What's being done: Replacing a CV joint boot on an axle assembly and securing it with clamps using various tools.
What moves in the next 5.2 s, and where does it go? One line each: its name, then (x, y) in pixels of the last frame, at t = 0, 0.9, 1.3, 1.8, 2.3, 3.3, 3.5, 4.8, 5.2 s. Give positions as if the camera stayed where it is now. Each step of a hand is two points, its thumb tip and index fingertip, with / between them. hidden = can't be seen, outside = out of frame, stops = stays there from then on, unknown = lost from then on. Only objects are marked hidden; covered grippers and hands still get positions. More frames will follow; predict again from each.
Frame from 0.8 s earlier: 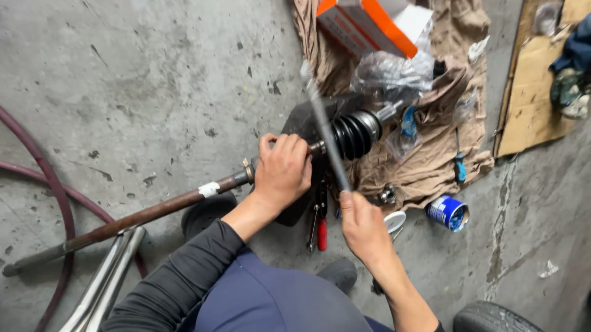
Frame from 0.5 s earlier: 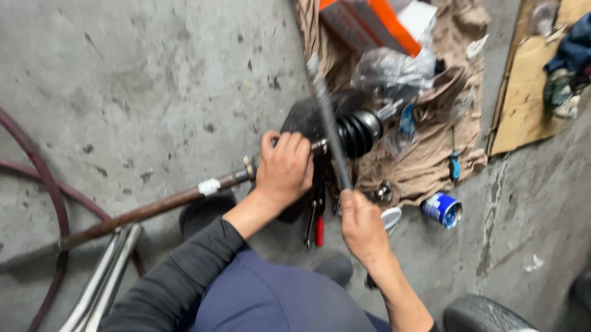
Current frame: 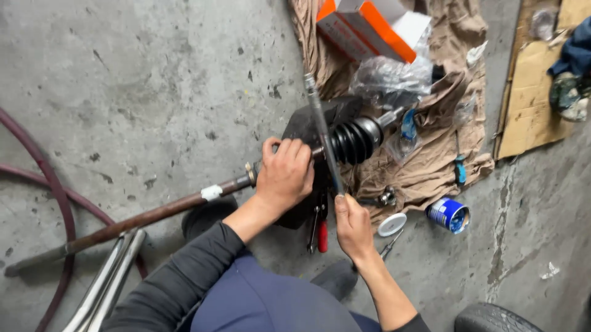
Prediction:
axle shaft with CV joint and black boot: (233, 185) (222, 190) (217, 185) (222, 175) stops
long chrome wrench bar: (326, 143) (427, 169) (442, 183) (453, 162) stops
crumpled brown rag: (447, 94) (447, 94) (447, 94) (447, 94) (464, 91) (561, 171) (575, 170) outside outside
left hand: (311, 164)/(306, 158) (329, 166)/(324, 154) (333, 164)/(330, 154) (338, 168)/(343, 145) (333, 226)/(344, 193) (540, 154)/(534, 147) (577, 168)/(578, 160) (584, 260)/(586, 218) outside/(577, 173)
right hand: (339, 196)/(338, 208) (407, 192)/(392, 202) (407, 187)/(392, 196) (422, 163)/(421, 165) (472, 98)/(477, 91) (574, 166)/(568, 154) (540, 167)/(552, 148) outside/(583, 174) (561, 232)/(569, 188)

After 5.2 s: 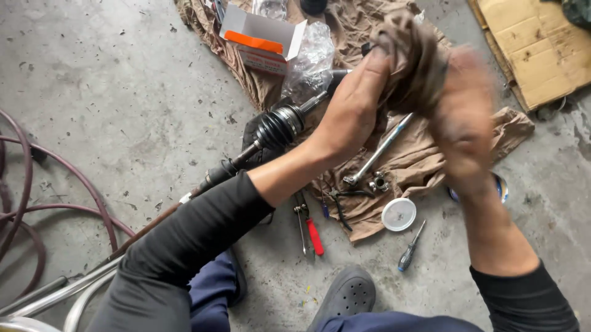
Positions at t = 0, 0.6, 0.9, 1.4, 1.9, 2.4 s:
axle shaft with CV joint and black boot: (200, 188) (200, 188) (200, 188) (200, 188) (201, 187) (171, 161)
crumpled brown rag: (409, 63) (539, 75) (507, 97) hidden hidden hidden
left hand: (381, 49)/(419, 47) (500, 120)/(497, 35) (488, 163)/(504, 111) (151, 197)/(166, 193) (149, 207)/(167, 205) (8, 170)/(36, 191)
right hand: (398, 120)/(393, 67) (541, 131)/(530, 118) (530, 143)/(495, 151) (345, 121)/(355, 101) (312, 115)/(297, 96) (322, 116)/(320, 108)

